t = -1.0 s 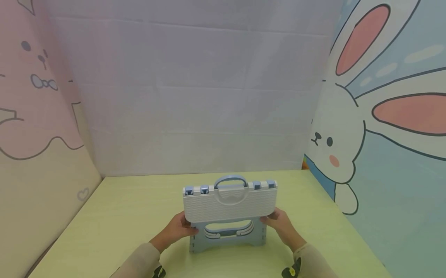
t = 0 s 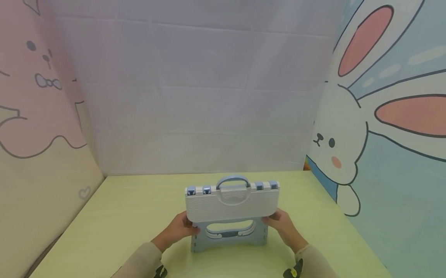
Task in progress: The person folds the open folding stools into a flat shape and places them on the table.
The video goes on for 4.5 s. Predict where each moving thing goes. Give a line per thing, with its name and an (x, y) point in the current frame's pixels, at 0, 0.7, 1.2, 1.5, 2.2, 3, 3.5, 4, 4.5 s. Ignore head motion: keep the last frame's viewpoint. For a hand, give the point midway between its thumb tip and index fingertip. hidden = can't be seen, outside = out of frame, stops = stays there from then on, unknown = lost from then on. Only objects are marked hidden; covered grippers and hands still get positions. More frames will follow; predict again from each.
left hand: (200, 220) (200, 221) (199, 222) (199, 225) (200, 225) (200, 222) (200, 224) (200, 227) (199, 230)
right hand: (261, 212) (261, 212) (261, 213) (261, 213) (261, 216) (261, 213) (260, 213) (259, 215) (256, 220)

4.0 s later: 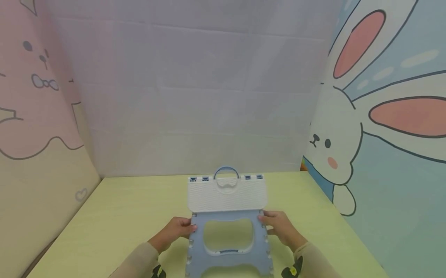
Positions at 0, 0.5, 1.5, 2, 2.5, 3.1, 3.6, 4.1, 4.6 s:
blue and white folding stool: (228, 216) (227, 218) (227, 222) (226, 224) (226, 226) (226, 228) stops
left hand: (198, 227) (197, 230) (197, 236) (196, 239) (196, 240) (196, 245) stops
right hand: (256, 215) (254, 220) (253, 227) (253, 230) (253, 230) (253, 234) (253, 237) stops

